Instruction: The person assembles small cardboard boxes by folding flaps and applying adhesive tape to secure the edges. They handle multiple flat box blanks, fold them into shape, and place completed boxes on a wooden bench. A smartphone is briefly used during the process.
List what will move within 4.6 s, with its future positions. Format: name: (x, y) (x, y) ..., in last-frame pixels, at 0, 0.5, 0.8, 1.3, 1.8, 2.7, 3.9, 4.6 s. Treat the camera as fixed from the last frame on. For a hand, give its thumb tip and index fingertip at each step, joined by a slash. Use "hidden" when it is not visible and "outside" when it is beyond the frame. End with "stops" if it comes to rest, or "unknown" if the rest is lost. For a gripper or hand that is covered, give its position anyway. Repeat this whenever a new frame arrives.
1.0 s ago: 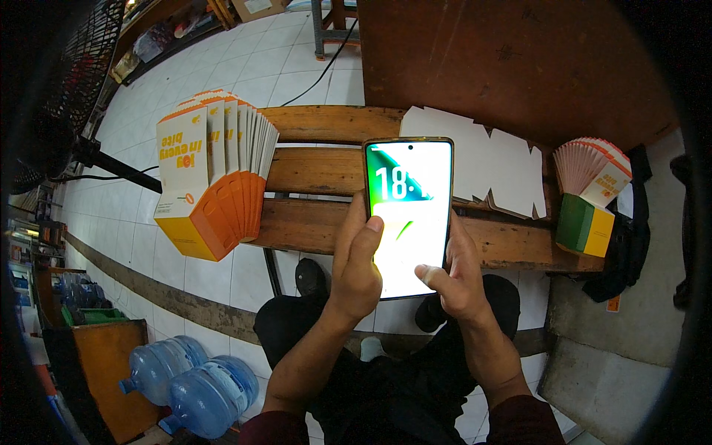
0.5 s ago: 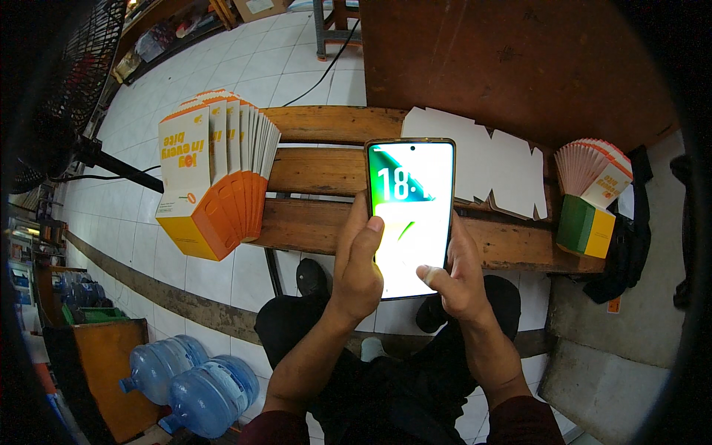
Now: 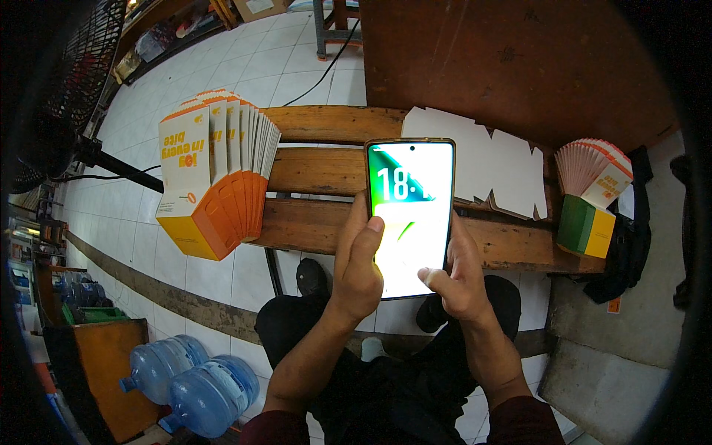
smartphone: (409, 218) (405, 220) (410, 219) (408, 218) (402, 223) (387, 225) stops
left hand: (374, 216)/(398, 198) (376, 219)/(397, 193) (391, 230)/(397, 195) (409, 231)/(398, 198) (358, 193)/(405, 186) (326, 189)/(401, 168) (344, 204)/(381, 198) (378, 228)/(381, 197)
right hand: (421, 270)/(422, 201) (411, 269)/(418, 203) (407, 255)/(417, 200) (415, 249)/(416, 204) (403, 256)/(441, 181) (429, 247)/(418, 228) (405, 283)/(398, 221) (407, 271)/(400, 221)

